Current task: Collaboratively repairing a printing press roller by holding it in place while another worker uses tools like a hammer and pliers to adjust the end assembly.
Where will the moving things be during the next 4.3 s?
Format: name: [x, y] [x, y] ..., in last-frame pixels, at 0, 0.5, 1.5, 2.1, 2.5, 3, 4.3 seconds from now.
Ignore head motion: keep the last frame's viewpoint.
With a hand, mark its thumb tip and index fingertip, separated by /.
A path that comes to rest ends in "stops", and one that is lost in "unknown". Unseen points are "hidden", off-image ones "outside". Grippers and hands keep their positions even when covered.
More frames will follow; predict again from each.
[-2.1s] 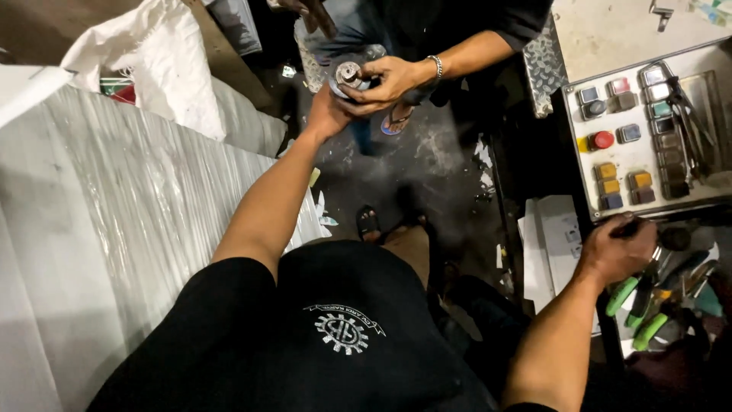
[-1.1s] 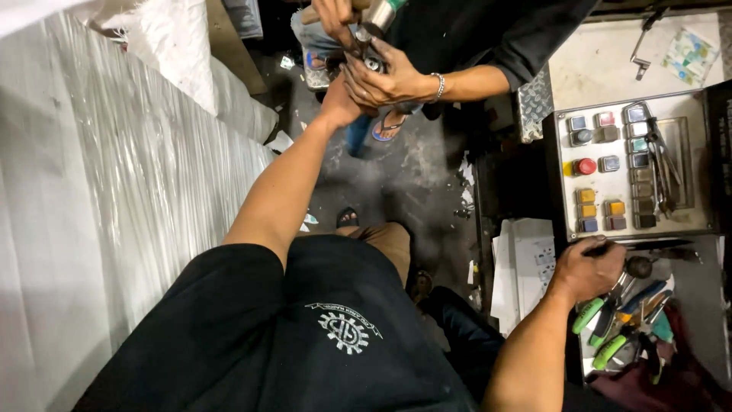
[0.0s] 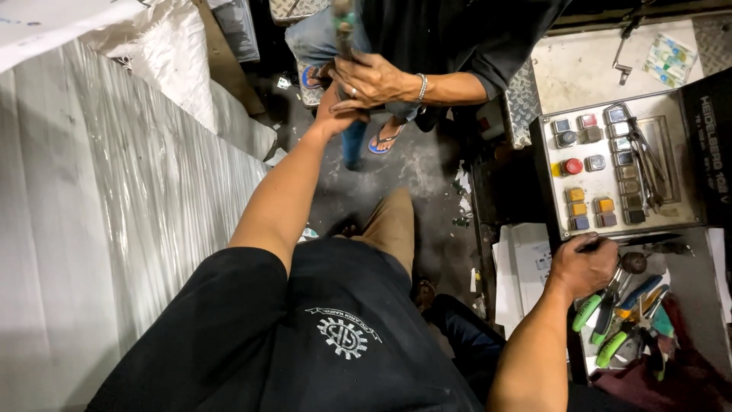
blue-grey printing press roller: [353, 121] [353, 119] [353, 122] [355, 121] [355, 121] [356, 119] [356, 101]
left hand: [367, 109]/[356, 79] [370, 120]/[356, 78] [371, 122]/[355, 81] [371, 122]/[357, 81] [370, 120]/[359, 82] [360, 90]/[361, 71] [371, 120]/[359, 75]

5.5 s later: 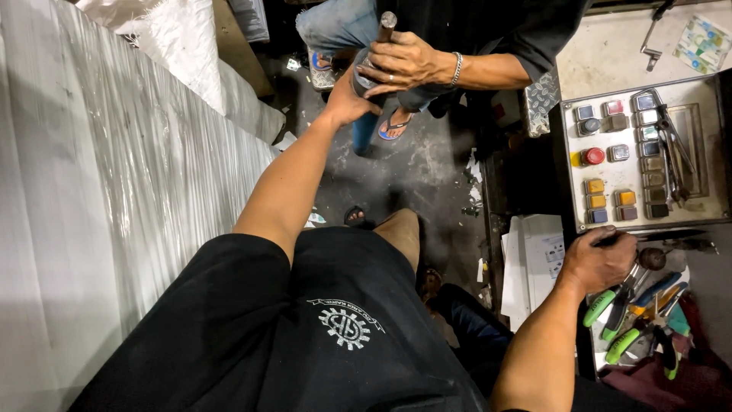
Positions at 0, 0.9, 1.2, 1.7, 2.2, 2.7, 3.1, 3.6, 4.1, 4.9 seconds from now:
left hand: [382, 114]/[370, 60] [383, 115]/[367, 59] [383, 113]/[368, 58] [383, 108]/[372, 63] [377, 106]/[370, 71] [370, 116]/[369, 87] [372, 120]/[368, 80] [369, 111]/[365, 78] [372, 116]/[366, 82] [377, 108]/[380, 88]

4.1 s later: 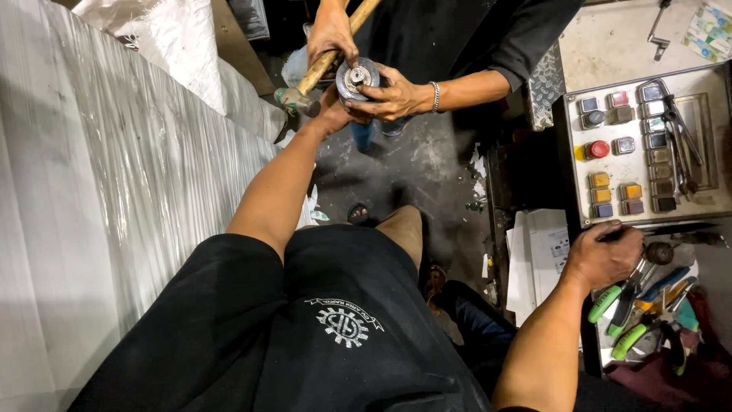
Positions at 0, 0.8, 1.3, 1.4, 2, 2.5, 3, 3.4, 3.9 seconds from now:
left hand: [371, 115]/[364, 81] [375, 107]/[378, 86] [374, 107]/[377, 84] [374, 107]/[379, 85] [374, 112]/[373, 80] [370, 109]/[369, 81] [368, 107]/[365, 75] stops

